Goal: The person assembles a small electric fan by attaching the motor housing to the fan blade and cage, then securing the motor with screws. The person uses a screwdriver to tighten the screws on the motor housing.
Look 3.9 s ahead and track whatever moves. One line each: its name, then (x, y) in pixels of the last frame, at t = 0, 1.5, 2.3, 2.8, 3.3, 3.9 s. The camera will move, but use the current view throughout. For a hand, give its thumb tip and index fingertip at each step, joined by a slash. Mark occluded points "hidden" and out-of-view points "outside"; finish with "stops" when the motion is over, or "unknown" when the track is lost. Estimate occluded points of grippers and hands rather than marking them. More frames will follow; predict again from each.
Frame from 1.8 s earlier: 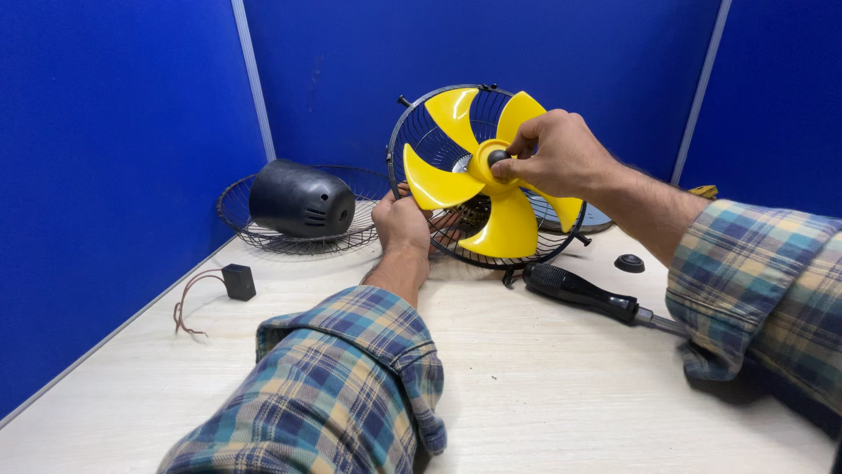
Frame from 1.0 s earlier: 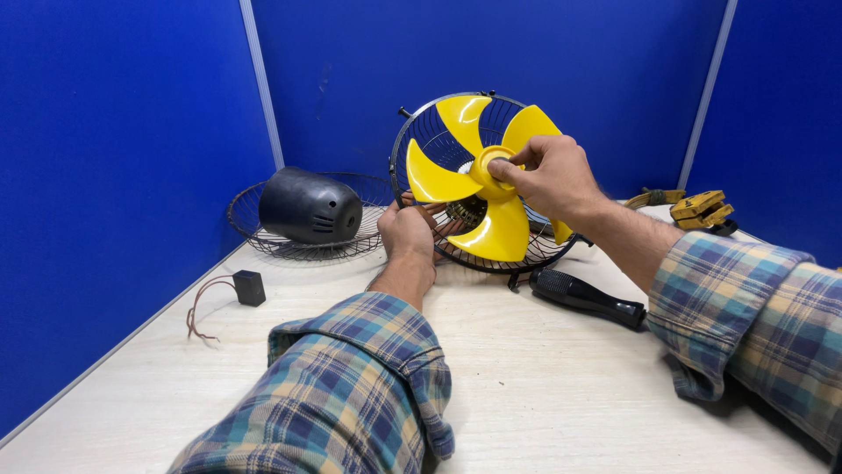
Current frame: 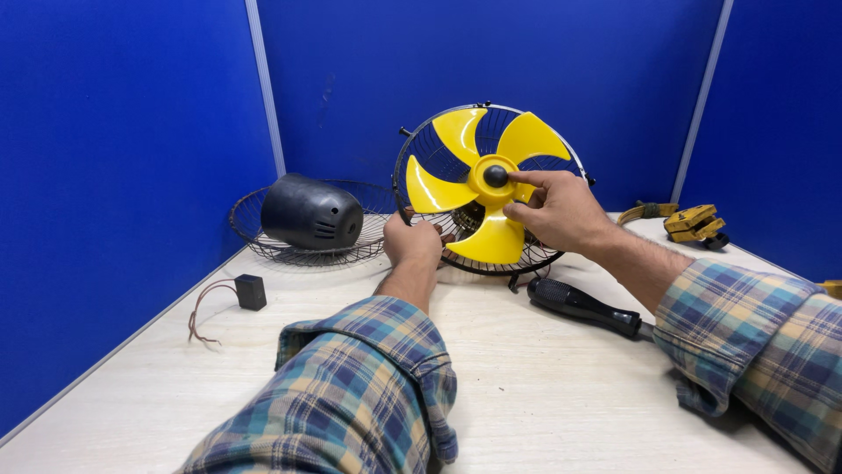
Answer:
fan with yellow blades, rear cage and motor: (491, 188) (507, 179) (503, 180) (498, 181) (509, 178) (498, 178)
black blade hub nut: (496, 176) (514, 175) stops
black motor housing: (312, 213) (312, 213) (312, 213) (337, 204) (430, 169) (649, 224)
left hand: (422, 225)/(423, 213) (454, 224)/(428, 210) (415, 217)/(411, 218) (374, 231)/(294, 178) (373, 118)/(418, 152) (376, 234)/(360, 204)
right hand: (510, 211)/(512, 177) (597, 190)/(589, 195) (580, 210)/(577, 190) (572, 217)/(571, 193) (576, 209)/(572, 194) (576, 203)/(564, 199)

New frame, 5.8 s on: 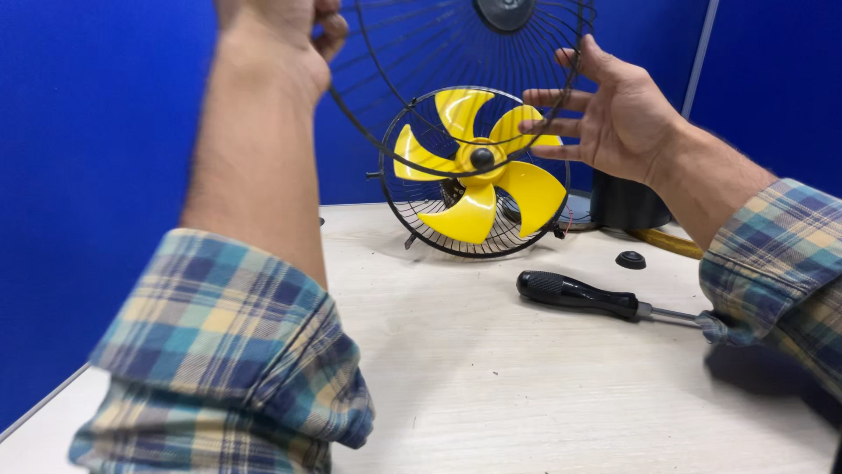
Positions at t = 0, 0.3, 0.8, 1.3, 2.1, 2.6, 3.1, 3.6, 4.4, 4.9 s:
front wire fan grille: (463, 46) (482, 107) (490, 153) (481, 161) (479, 169) (480, 169) (478, 159) (491, 171) stops
left hand: outside (399, 59)/(395, 91) (413, 130)/(414, 149) (405, 141)/(401, 171) (400, 181)/(387, 185) (401, 178)/(394, 186) (390, 68)/(380, 60) (415, 83)/(402, 89) (391, 109)/(408, 100) (393, 117)/(406, 105)
right hand: (593, 42)/(554, 61) (590, 97)/(571, 117) (575, 139)/(562, 162) (566, 141)/(549, 160) (560, 149)/(562, 167) (559, 160)/(560, 171) (558, 146)/(556, 156) (577, 146)/(568, 153) (578, 149)/(568, 158) (572, 144)/(563, 153)

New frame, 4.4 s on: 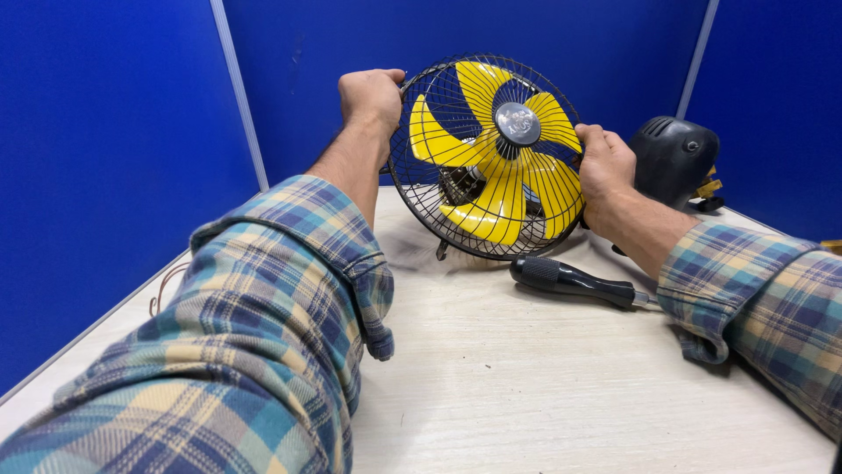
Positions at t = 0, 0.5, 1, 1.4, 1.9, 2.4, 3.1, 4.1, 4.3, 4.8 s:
left hand: (386, 85)/(404, 76) (388, 94)/(402, 82) (389, 92)/(404, 80) (369, 113)/(359, 99) (419, 210)/(424, 214) (428, 222)/(421, 218) (419, 213)/(422, 212) (424, 220)/(416, 206) (412, 217)/(393, 191) (406, 215)/(396, 196)
right hand: (580, 130)/(570, 139) (574, 124)/(565, 134) (581, 129)/(571, 136) (583, 136)/(578, 143) (581, 142)/(581, 147) (581, 140)/(579, 144) (578, 143)/(580, 146) (565, 143)/(557, 143) (562, 145)/(575, 143) (547, 163)/(594, 151)

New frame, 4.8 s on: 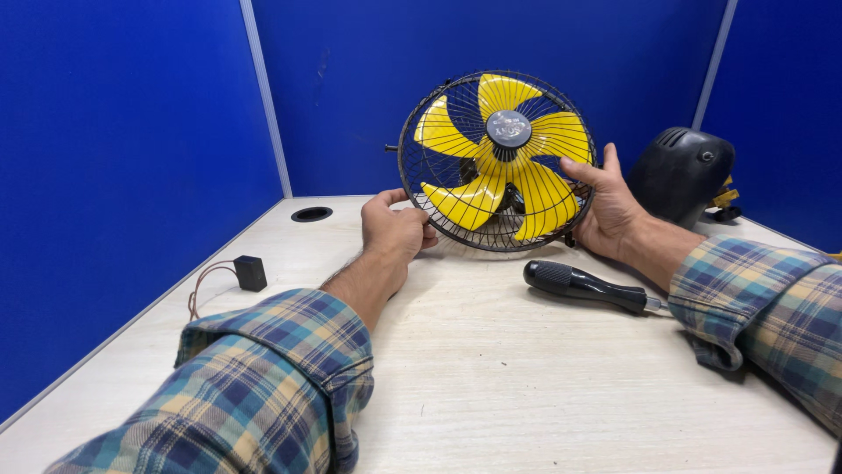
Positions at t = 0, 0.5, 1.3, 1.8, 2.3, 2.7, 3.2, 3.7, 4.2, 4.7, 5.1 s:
front wire fan grille: (500, 155) (493, 146) (493, 154) (493, 152) (488, 153) (484, 149) (480, 147) (502, 144) stops
left hand: (424, 215)/(413, 196) (417, 205)/(421, 202) (417, 216)/(420, 216) (421, 217)/(422, 214) (414, 217)/(412, 215) (413, 210)/(411, 216) (420, 206)/(416, 216) (453, 220)/(449, 217) (450, 217)/(453, 207) (446, 203)/(453, 205) (441, 201)/(451, 208)
right hand: (565, 165)/(613, 152) (552, 164)/(548, 153) (562, 188)/(557, 183) (563, 187)/(555, 198) (568, 203)/(548, 202) (566, 224)/(567, 187) (557, 215)/(563, 177) (559, 168)/(560, 188) (551, 186)/(559, 186) (554, 183)/(549, 187) (557, 185)/(556, 185)

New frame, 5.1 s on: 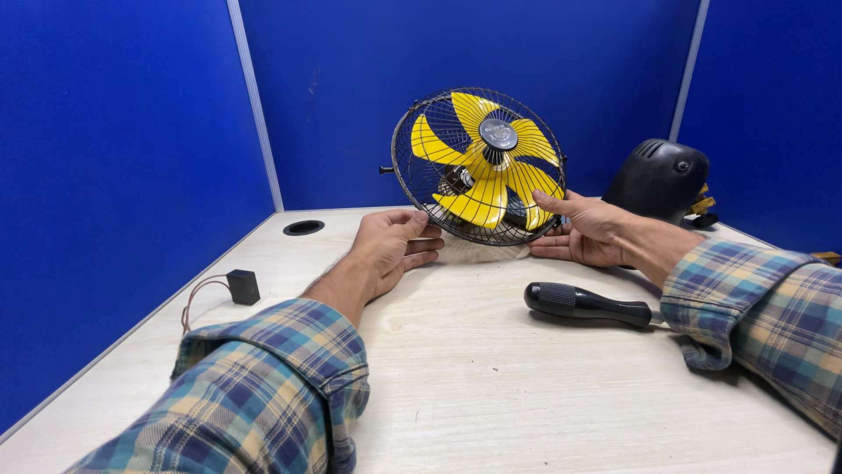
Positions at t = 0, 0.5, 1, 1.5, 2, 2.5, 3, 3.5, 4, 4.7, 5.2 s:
fan with yellow blades, rear cage and motor: (479, 169) (476, 168) (475, 168) (475, 167) (452, 175) (448, 176) (455, 179) (461, 179) stops
front wire fan grille: (483, 159) (480, 159) (479, 159) (479, 158) (450, 167) (445, 168) (449, 171) (455, 172) (460, 173) stops
left hand: (424, 214)/(434, 220) (421, 214)/(406, 196) (423, 216)/(407, 187) (421, 205)/(407, 186) (412, 178)/(348, 199) (396, 180)/(349, 190) (427, 195)/(357, 183) (429, 196)/(360, 181) (439, 197)/(363, 178) (441, 195)/(362, 178) (406, 178)/(349, 190)
right hand: (536, 197)/(536, 196) (533, 197)/(532, 192) (532, 198)/(532, 191) (529, 196)/(532, 197) (556, 193)/(572, 190) (559, 155)/(553, 161) (549, 140)/(538, 154) (562, 130)/(553, 151) (560, 150)/(561, 138) (560, 149)/(553, 154) (595, 141)/(581, 155)

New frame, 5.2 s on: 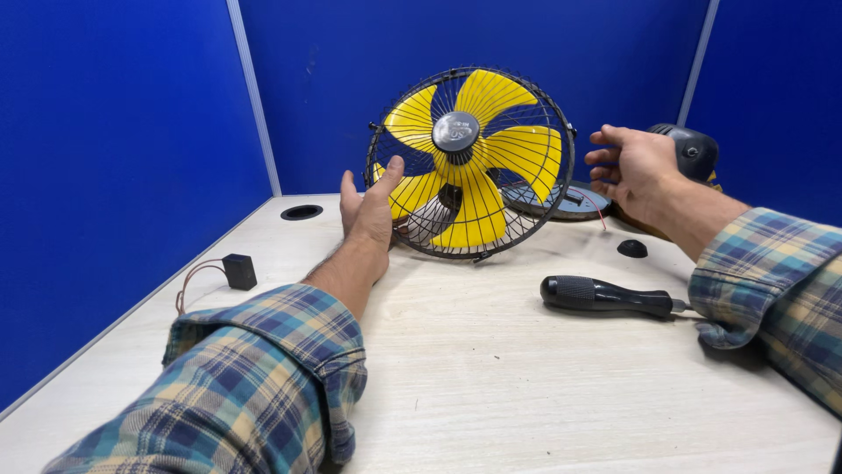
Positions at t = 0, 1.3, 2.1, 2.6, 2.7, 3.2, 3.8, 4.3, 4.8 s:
fan with yellow blades, rear cage and motor: (470, 165) (457, 167) (457, 163) (460, 166) (461, 166) (469, 158) (470, 157) (454, 149) (450, 151)
front wire fan grille: (467, 157) (457, 159) (455, 157) (456, 158) (453, 159) (450, 148) (450, 144) (431, 125) (428, 119)
left hand: (407, 164)/(348, 177) (436, 178)/(374, 190) (432, 176)/(373, 188) (411, 176)/(365, 184) (397, 176)/(351, 181) (473, 203)/(417, 132) (479, 261)/(430, 137) (435, 194)/(390, 142) (410, 162)/(382, 124)
right hand: (605, 127)/(590, 141) (516, 259)/(510, 134) (505, 223)/(504, 139) (550, 136)/(539, 153) (546, 128)/(538, 147) (583, 97)/(575, 109) (528, 182)/(517, 177) (533, 180)/(532, 169) (535, 192)/(521, 171)

